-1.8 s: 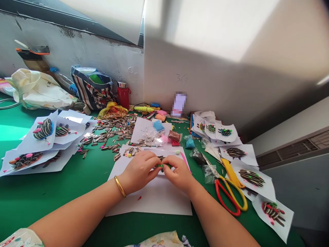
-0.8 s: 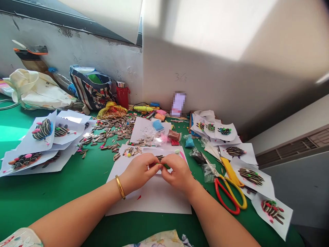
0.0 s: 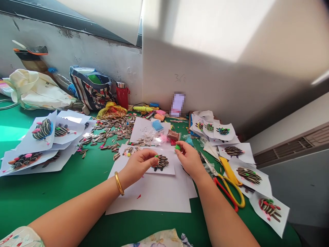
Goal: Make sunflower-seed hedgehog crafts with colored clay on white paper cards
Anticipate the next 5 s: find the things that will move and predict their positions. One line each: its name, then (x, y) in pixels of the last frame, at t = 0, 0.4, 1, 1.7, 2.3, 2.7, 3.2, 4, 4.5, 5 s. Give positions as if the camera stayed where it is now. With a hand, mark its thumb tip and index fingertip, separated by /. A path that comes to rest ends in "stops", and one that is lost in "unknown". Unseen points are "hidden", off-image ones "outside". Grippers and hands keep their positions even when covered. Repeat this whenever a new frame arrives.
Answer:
green clay lump: (177, 148) hidden hidden hidden hidden hidden hidden hidden hidden (177, 157)
small green clay ball: (157, 156) (156, 155) (158, 158) (161, 163) (160, 162) (160, 161) (161, 162) (165, 155) hidden hidden
left hand: (160, 158)/(158, 160) (158, 154)/(160, 151) (163, 162)/(158, 166) (162, 160)/(159, 168) (161, 158)/(159, 168) (161, 158)/(159, 167) (162, 159)/(161, 168) (152, 149)/(167, 157) (150, 147)/(168, 156) (151, 149)/(163, 154)
right hand: (177, 150)/(175, 143) (175, 156)/(174, 158) (160, 165)/(157, 161) (161, 165)/(158, 161) (162, 164)/(158, 159) (163, 163)/(158, 158) (163, 164)/(159, 161) (168, 157)/(165, 154) (167, 159)/(160, 152) (171, 154)/(168, 151)

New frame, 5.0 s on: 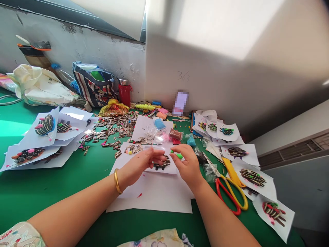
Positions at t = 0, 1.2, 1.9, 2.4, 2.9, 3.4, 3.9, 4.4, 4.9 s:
bag of black clay: (200, 156) (200, 156) (200, 156) (200, 156) (200, 156) (200, 156) (198, 154) (196, 153) (183, 150)
left hand: (153, 147)/(165, 153) (154, 161)/(155, 161) (152, 157)/(154, 158) (153, 156)/(154, 159) (152, 156)/(153, 160) (152, 157)/(153, 160) (149, 155)/(153, 158) (149, 154)/(153, 156) (156, 155)/(158, 155)
right hand: (173, 154)/(171, 150) (174, 159)/(171, 159) (163, 156)/(160, 157) (162, 156)/(158, 156) (162, 156)/(159, 156) (162, 156)/(158, 156) (185, 145)/(186, 140) (193, 156)/(197, 155) (181, 153)/(179, 147)

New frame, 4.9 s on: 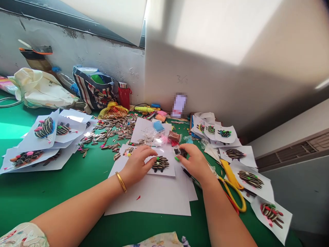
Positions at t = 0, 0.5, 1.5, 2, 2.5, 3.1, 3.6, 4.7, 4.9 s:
bag of black clay: (181, 152) (176, 156) (196, 156) stops
bag of teal clay: (189, 141) (189, 141) (169, 157) (162, 161) (161, 162) (164, 163) (163, 162) (164, 166) (164, 167)
left hand: (155, 157)/(157, 157) (158, 162)/(160, 157) (155, 159)/(159, 156) (157, 160)/(161, 156) (159, 163)/(155, 159) (154, 159)/(161, 158) (154, 156)/(156, 153) (160, 164)/(165, 160) (160, 165)/(162, 163)
right hand: (179, 155)/(178, 149) (176, 158)/(173, 153) (169, 160)/(167, 149) (166, 162)/(161, 160) (165, 163)/(161, 160) (164, 164)/(161, 157) (163, 167)/(159, 152) (161, 170)/(158, 152) (161, 173)/(156, 151)

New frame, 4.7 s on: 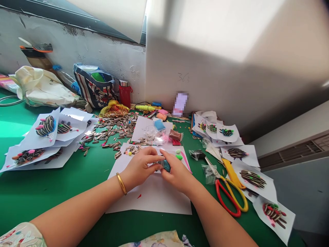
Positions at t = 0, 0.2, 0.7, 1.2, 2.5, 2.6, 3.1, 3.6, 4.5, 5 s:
bag of teal clay: (165, 165) (165, 166) (165, 164) (166, 165) (168, 162) (168, 162) (173, 156) (191, 143) stops
left hand: (161, 163)/(166, 159) (162, 164)/(163, 162) (158, 160)/(158, 162) (159, 162)/(159, 164) (158, 157)/(161, 156) (158, 158)/(162, 156) (157, 153)/(158, 149) (155, 151)/(157, 148) (162, 161)/(161, 155) (154, 149)/(160, 149)
right hand: (163, 169)/(159, 150) (162, 172)/(157, 150) (162, 170)/(158, 152) (163, 165)/(161, 165) (164, 163)/(164, 161) (164, 163)/(164, 161) (171, 160)/(171, 150) (192, 146)/(192, 141) (165, 162)/(160, 160) (167, 159)/(166, 159)

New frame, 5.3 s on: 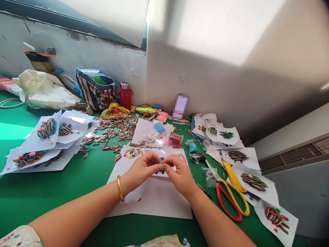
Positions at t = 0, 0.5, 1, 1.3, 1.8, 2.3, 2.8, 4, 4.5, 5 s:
left hand: (165, 166)/(161, 164) (162, 160)/(162, 168) (163, 164)/(160, 171) (163, 164)/(162, 170) (163, 162)/(161, 169) (164, 164)/(164, 172) (163, 163)/(161, 170) (164, 164)/(164, 168) stops
right hand: (164, 164)/(163, 167) (163, 167)/(160, 165) (162, 168)/(158, 167) (160, 170)/(159, 164) (163, 168)/(160, 163) (162, 167)/(159, 165) (164, 167)/(162, 166) (164, 167)/(161, 163) (163, 168)/(160, 162) (166, 167)/(160, 161)

